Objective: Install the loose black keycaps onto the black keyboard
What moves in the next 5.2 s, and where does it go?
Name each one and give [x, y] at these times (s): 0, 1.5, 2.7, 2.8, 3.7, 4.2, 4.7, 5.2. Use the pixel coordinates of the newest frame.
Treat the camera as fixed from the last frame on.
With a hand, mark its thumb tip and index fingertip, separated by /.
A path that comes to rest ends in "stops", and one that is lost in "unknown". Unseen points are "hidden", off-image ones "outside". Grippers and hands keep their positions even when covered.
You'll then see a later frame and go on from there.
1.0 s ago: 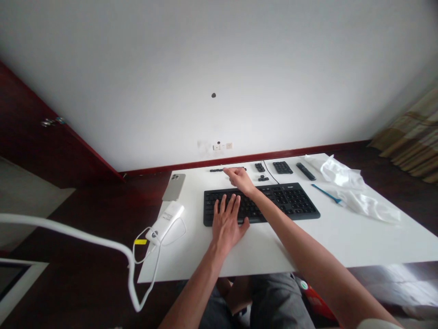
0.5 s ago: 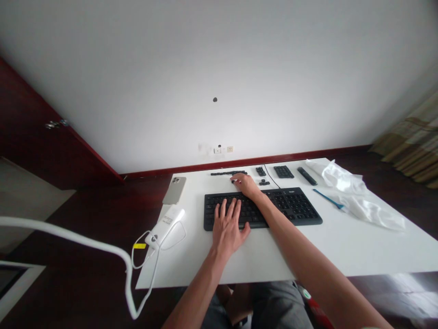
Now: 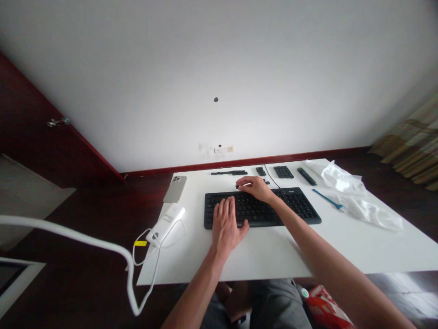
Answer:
black keycap: [237, 186] [239, 199] hidden hidden hidden hidden hidden hidden
black keycap: hidden hidden hidden hidden hidden [236, 177] [234, 181] [248, 193]
left hand: [244, 220]/[235, 197] [243, 220]/[235, 198] [248, 220]/[247, 200] [248, 220]/[248, 201] [247, 220]/[244, 200] [248, 220]/[244, 200] [248, 220]/[244, 200] [247, 220]/[238, 195]
right hand: [239, 188]/[237, 184] [242, 199]/[238, 200] [251, 164]/[259, 179] [249, 157]/[256, 174] [243, 175]/[235, 172] [241, 181]/[235, 178] [238, 183]/[232, 181] [248, 196]/[246, 192]

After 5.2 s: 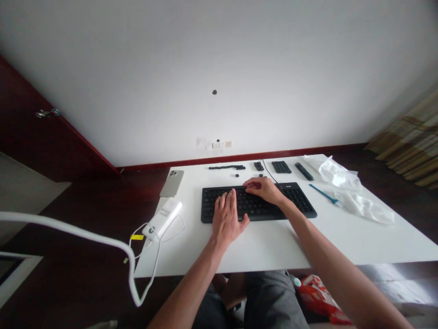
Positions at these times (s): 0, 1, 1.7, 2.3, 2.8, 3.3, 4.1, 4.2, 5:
black keycap: [237, 175] [237, 175] [237, 175] [237, 175] [237, 175] [237, 175] [247, 192] stops
left hand: [244, 214]/[235, 190] [244, 214]/[236, 189] [245, 215]/[241, 194] [251, 216]/[252, 197] [250, 215]/[251, 197] [250, 215]/[248, 198] stops
right hand: [246, 191]/[244, 187] [243, 193]/[240, 192] [245, 192]/[242, 190] [252, 171]/[253, 176] [235, 163]/[245, 173] [241, 178]/[234, 176] [248, 193]/[245, 190] [248, 193]/[245, 190] [248, 193]/[244, 193]

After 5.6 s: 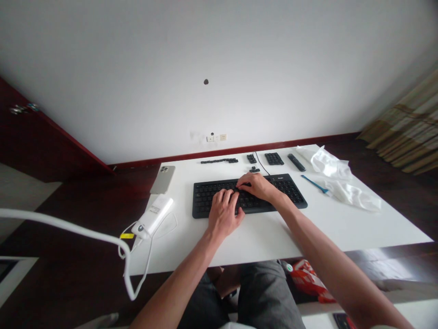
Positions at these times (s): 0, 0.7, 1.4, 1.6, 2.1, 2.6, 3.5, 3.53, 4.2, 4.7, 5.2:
left hand: [239, 208]/[240, 194] [246, 210]/[246, 189] [245, 210]/[246, 190] [246, 210]/[247, 189] [198, 171]/[199, 170] [199, 170]/[200, 172] [200, 170]/[200, 171] stops
right hand: [239, 186]/[236, 189] [245, 178]/[243, 178] [222, 165]/[237, 172] [239, 155]/[249, 166] [242, 163]/[240, 165] [237, 162]/[229, 158] [238, 163]/[232, 159] [238, 163]/[232, 159] [240, 160]/[236, 160] [238, 163]/[232, 162] [233, 165]/[229, 163]

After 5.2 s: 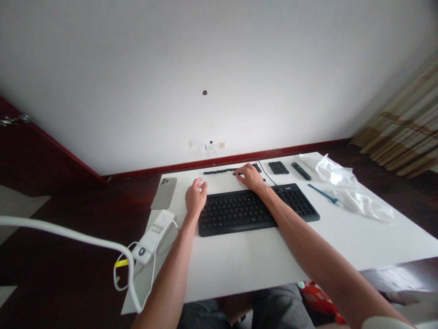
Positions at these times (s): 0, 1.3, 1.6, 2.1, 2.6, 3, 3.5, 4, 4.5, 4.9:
black keycap: [237, 174] [253, 192] [250, 198] [250, 198] [250, 199] [250, 199] hidden hidden hidden hidden
left hand: [204, 183]/[203, 180] [205, 183]/[203, 180] [205, 183]/[202, 180] [205, 183]/[203, 180] [205, 183]/[203, 180] [205, 183]/[203, 179] [266, 225]/[266, 204] [265, 227]/[265, 205] [265, 227]/[263, 203] [266, 228]/[262, 206]
right hand: [238, 175]/[234, 173] [254, 193]/[252, 191] [252, 198]/[248, 197] [252, 198]/[248, 199] [252, 198]/[249, 200] [253, 198]/[249, 199] [261, 185]/[259, 185] [259, 186]/[257, 186] [262, 176]/[266, 184] [241, 172]/[255, 184]

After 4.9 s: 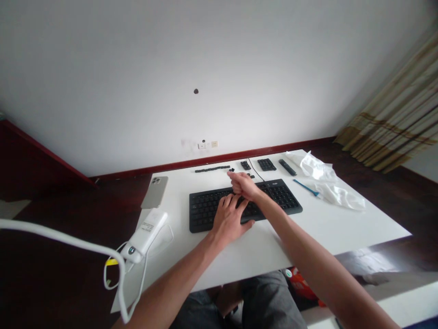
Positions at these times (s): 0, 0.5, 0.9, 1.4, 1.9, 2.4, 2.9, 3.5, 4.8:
black keycap: [230, 171] [230, 171] [229, 173] [237, 183] [237, 190] [235, 193] [235, 192] [241, 188] [243, 192]
left hand: [253, 221]/[250, 200] [254, 221]/[249, 198] [254, 221]/[248, 198] [241, 205]/[241, 194] [233, 194]/[234, 189] [235, 196]/[235, 193] [233, 197]/[235, 190] [231, 196]/[233, 185] [232, 197]/[237, 196]
right hand: [229, 168]/[243, 179] [235, 172]/[230, 167] [231, 174]/[227, 174] [241, 184]/[242, 181] [240, 192]/[239, 186] [238, 196]/[236, 192] [239, 198]/[237, 192] [243, 191]/[240, 188] [246, 193]/[243, 193]

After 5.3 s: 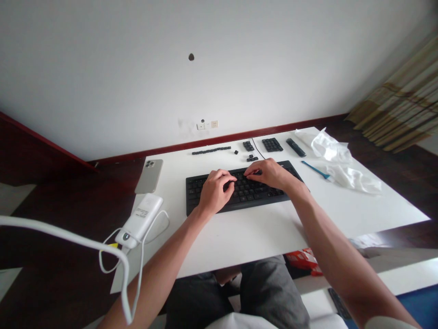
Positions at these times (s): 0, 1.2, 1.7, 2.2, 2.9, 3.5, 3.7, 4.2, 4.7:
black keycap: [235, 152] [235, 152] [235, 152] [235, 152] [232, 154] [232, 172] [231, 172] [230, 173] [251, 170]
left hand: [232, 182]/[237, 181] [256, 203]/[255, 182] [259, 207]/[256, 182] [259, 208]/[255, 183] [251, 192]/[250, 176] [231, 173]/[230, 170] [230, 171]/[230, 169] [229, 171]/[227, 167] [225, 171]/[224, 167]
right hand: [249, 177]/[244, 178] [252, 168]/[250, 169] [268, 124]/[276, 145] [238, 128]/[249, 142] [232, 157]/[234, 155] [233, 174]/[234, 170] [233, 173]/[232, 170] [232, 175]/[231, 172] [252, 171]/[250, 170]

